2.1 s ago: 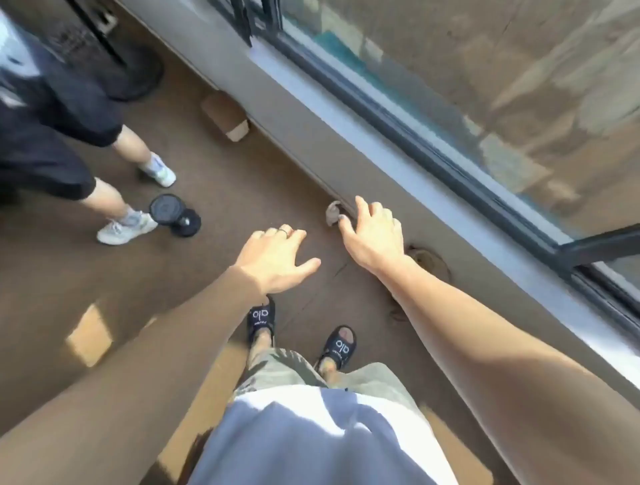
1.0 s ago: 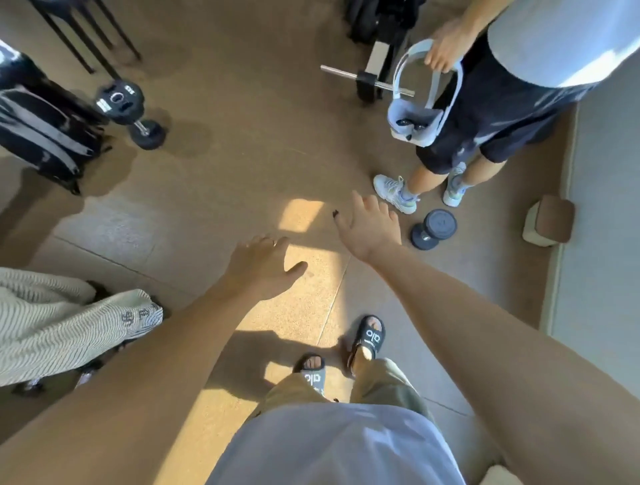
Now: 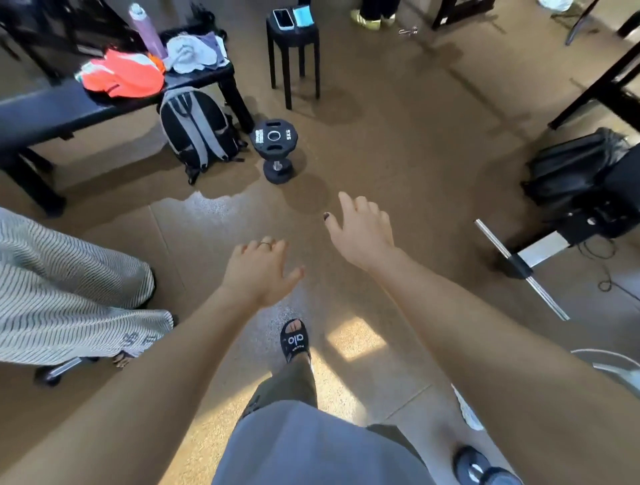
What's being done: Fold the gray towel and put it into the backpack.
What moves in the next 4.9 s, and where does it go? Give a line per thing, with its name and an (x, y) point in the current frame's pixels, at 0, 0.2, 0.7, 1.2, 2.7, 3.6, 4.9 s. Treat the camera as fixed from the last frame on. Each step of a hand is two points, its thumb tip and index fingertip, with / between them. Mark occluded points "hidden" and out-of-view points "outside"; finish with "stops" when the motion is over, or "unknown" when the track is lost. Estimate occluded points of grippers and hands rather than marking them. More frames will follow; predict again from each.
gray towel: (188, 53) (188, 53) (188, 53) (188, 53) (190, 52) (189, 27) (187, 18)
left hand: (302, 266)/(282, 247) (290, 184)/(270, 176) (272, 51)/(252, 52) outside/(195, 7) (175, 48)/(173, 51) (177, 26)/(166, 14) (169, 13)/(168, 15)
right hand: (331, 212)/(345, 193) (314, 137)/(327, 124) (291, 22)/(295, 15) outside (174, 38)/(184, 40) (171, 1)/(181, 4) outside

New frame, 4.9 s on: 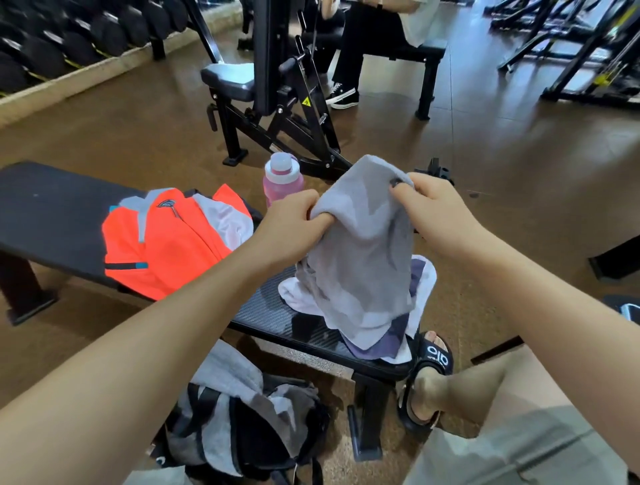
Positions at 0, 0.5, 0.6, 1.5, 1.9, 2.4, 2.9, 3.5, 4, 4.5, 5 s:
gray towel: (360, 250) (375, 239) (363, 235) (332, 245) (320, 268) (350, 237) (337, 223) (333, 246) (343, 231) (334, 224) (317, 205)
left hand: (324, 212)/(309, 221) (315, 184)/(303, 201) (326, 153)/(316, 163) (285, 154)/(284, 171) (316, 196)/(327, 198) (343, 244)/(313, 264) (285, 194)/(263, 216) (273, 211)/(245, 225) (265, 196)/(245, 202) (254, 159)/(251, 154) (219, 137)/(220, 128)
right hand: (397, 188)/(410, 205) (450, 171)/(454, 176) (423, 204)/(412, 183) (354, 203)/(357, 195) (364, 177)/(349, 165) (397, 134)/(375, 129) (421, 133)/(428, 132) (436, 181)/(423, 175) (470, 157)/(473, 146) (446, 156)/(449, 154) (440, 134)/(442, 149)

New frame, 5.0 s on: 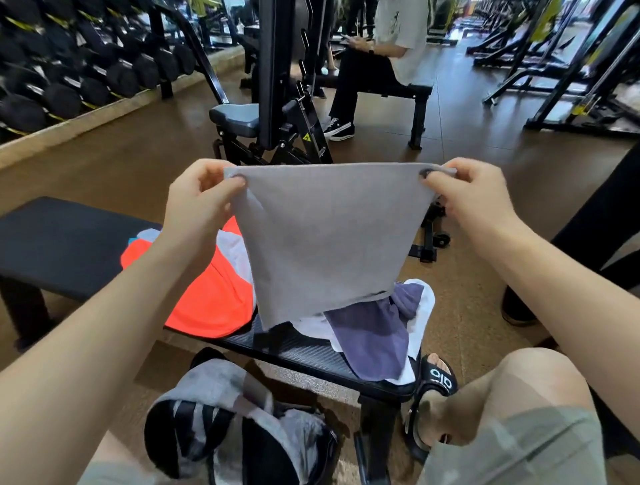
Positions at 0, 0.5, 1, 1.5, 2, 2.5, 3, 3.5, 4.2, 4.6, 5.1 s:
gray towel: (325, 238) (321, 285) (334, 282) (335, 288) (342, 283) (344, 269) (351, 271) (345, 278) (343, 271) (346, 277) (339, 315)
left hand: (241, 183)/(243, 175) (328, 226)/(310, 218) (320, 248)/(317, 243) (323, 241)/(340, 234) (319, 270)/(309, 272) (280, 262)/(272, 265) (266, 232)/(259, 233) (262, 239)/(255, 240) (241, 210)/(248, 208) (237, 222)/(258, 233) (356, 257)/(330, 254)
right hand: (428, 177)/(432, 189) (348, 239)/(327, 208) (354, 219)/(350, 218) (359, 235)/(347, 230) (371, 219)/(368, 219) (418, 186)/(416, 184) (438, 207)/(441, 203) (442, 220)/(446, 221) (453, 217)/(439, 215) (430, 229)/(434, 235) (348, 239)/(345, 251)

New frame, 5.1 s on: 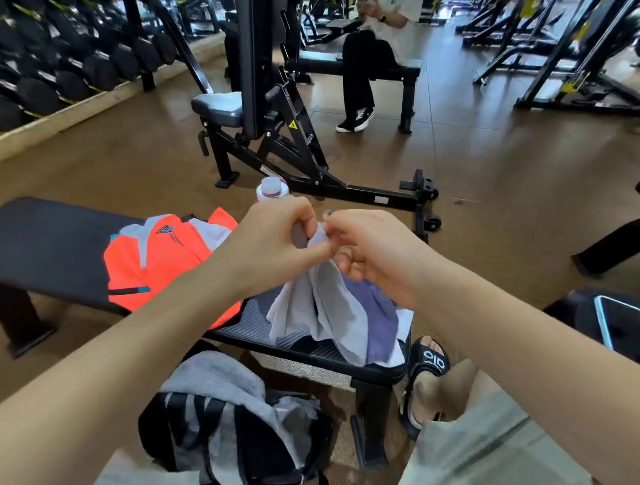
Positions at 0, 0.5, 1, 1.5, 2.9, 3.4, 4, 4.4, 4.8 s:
gray towel: (320, 300) (312, 292) (303, 283) (329, 265) (339, 274) (351, 273) stops
left hand: (335, 242)/(308, 239) (294, 219)/(298, 219) (255, 215)/(269, 213) (284, 201)/(282, 192) (286, 323)/(276, 318) (281, 326)/(274, 312) (276, 327)/(263, 320) (275, 313)/(263, 312) (267, 317)/(263, 315)
right hand: (326, 223)/(324, 235) (347, 246)/(327, 222) (355, 225)/(368, 227) (368, 215)/(363, 197) (367, 208)/(363, 205) (383, 205)/(379, 201) (394, 199)/(391, 197) (394, 199)/(390, 197) (385, 205)/(380, 203)

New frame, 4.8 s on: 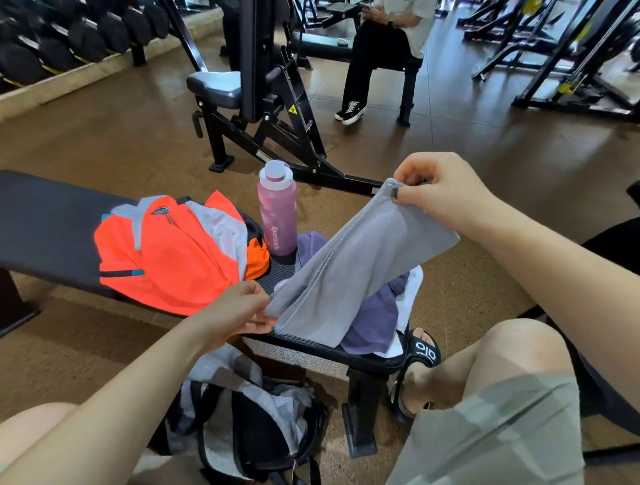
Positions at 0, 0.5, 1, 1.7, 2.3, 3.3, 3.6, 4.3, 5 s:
gray towel: (358, 262) (370, 252) (385, 245) (402, 232) (386, 255) (343, 294) (337, 278) (337, 287) (348, 280)
left hand: (268, 305)/(264, 303) (311, 275)/(306, 266) (335, 269)/(330, 252) (313, 296)/(314, 283) (368, 234)/(361, 226) (300, 307)/(311, 300) (300, 293)/(304, 289) (301, 304)/(307, 308) (315, 306)/(311, 320)
right hand: (397, 194)/(392, 192) (371, 185)/(365, 181) (384, 174)/(380, 171) (420, 167)/(414, 162) (411, 161)/(404, 159) (363, 223)/(364, 223) (342, 204)/(340, 205) (350, 367)/(335, 329) (386, 315)/(373, 318)

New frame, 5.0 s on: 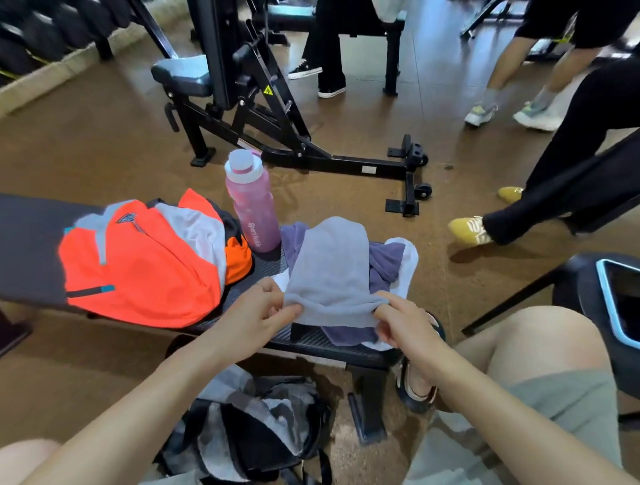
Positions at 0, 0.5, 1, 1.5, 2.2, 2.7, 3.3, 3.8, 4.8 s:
gray towel: (333, 275) (331, 277) (330, 278) (329, 279) (321, 293) (319, 288) (323, 295) (313, 302) (224, 308)
left hand: (299, 307)/(296, 324) (298, 299)/(271, 324) (299, 294)/(285, 304) (297, 295)/(304, 295) (293, 339)/(295, 320) (291, 296)/(283, 294) (298, 297)/(280, 298) (299, 314)/(297, 308) (220, 291)/(223, 279)
right hand: (378, 309)/(363, 315) (358, 303)/(361, 318) (355, 300)/(375, 303) (359, 338)/(360, 311) (359, 315)/(352, 308) (353, 295)/(355, 293) (356, 300)/(364, 293) (352, 330)/(340, 309) (244, 315)/(239, 315)

